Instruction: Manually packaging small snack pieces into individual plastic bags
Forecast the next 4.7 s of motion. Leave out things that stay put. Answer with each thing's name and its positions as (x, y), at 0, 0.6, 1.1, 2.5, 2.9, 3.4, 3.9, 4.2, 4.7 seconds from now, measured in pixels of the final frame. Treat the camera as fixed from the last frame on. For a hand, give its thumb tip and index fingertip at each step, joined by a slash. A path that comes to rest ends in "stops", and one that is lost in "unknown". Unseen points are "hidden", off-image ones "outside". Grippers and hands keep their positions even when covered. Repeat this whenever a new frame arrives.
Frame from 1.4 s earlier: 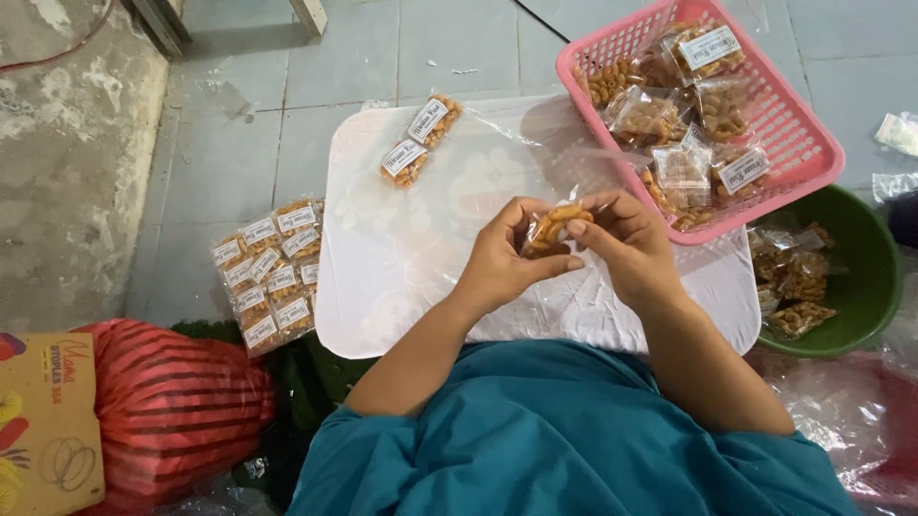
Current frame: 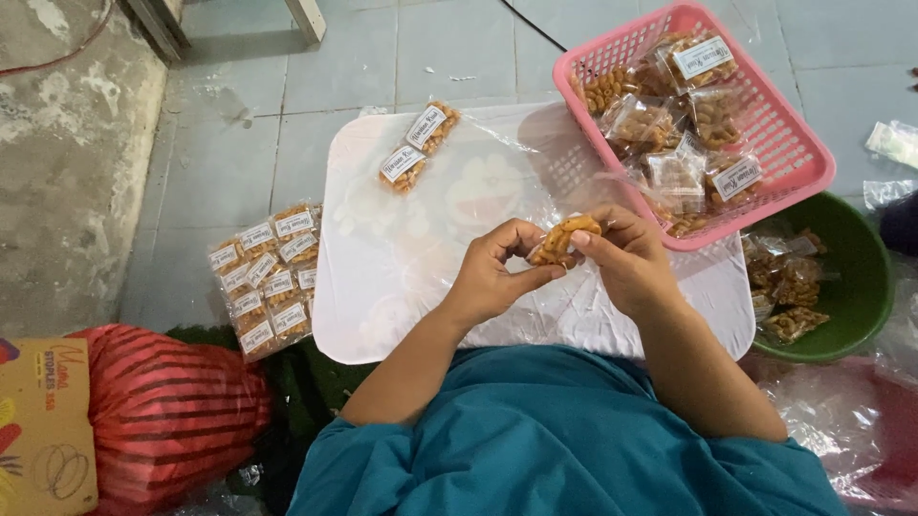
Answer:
clear labeled snack packet: (562, 241) (549, 248) (548, 243) (544, 245) (543, 239) (554, 223) (526, 222) (528, 227) (542, 256)
left hand: (565, 275)/(548, 245) (542, 230)/(534, 224) (538, 226)/(528, 221) (537, 222)/(530, 218) (528, 211)/(523, 211) (526, 202)/(513, 198) (519, 211)/(526, 193) (517, 213)/(528, 201) (550, 247)/(549, 239)
right hand: (567, 236)/(571, 225) (545, 280)/(552, 229) (538, 273)/(545, 238) (542, 269)/(549, 230) (537, 273)/(544, 227) (531, 255)/(552, 231) (539, 251)/(560, 208) (548, 248)/(560, 216) (566, 223)/(566, 196)

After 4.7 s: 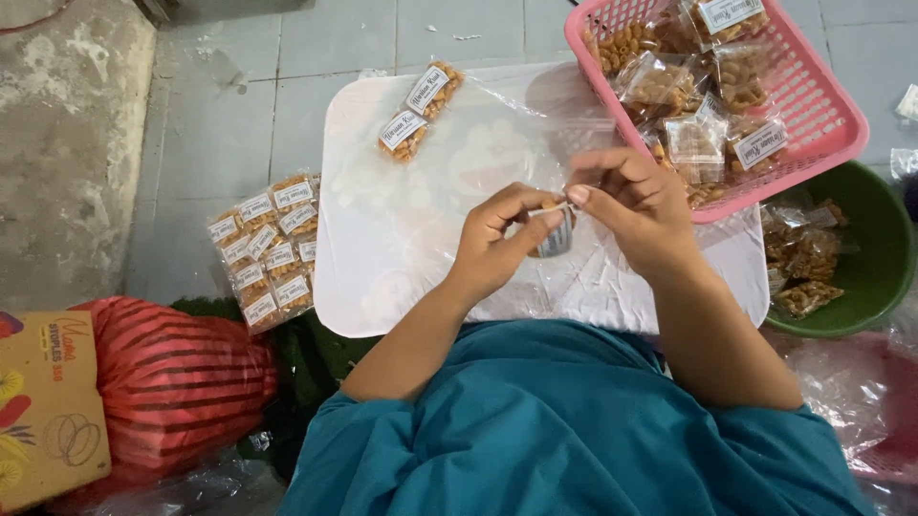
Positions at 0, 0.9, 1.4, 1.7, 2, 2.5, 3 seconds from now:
clear labeled snack packet: (551, 229) (557, 230) (550, 240) (546, 238) (540, 238) (551, 212) (556, 207)
left hand: (560, 220)/(559, 211) (558, 229)/(542, 215) (549, 208)/(549, 203) (531, 200)/(537, 199) (526, 190)/(538, 187) (517, 190)/(531, 186) (543, 215)/(538, 204)
right hand: (577, 193)/(578, 164) (620, 200)/(575, 158) (572, 207)/(569, 179) (569, 212)/(556, 210) (574, 212)/(551, 215) (569, 217)/(556, 203) (575, 209)/(574, 166)

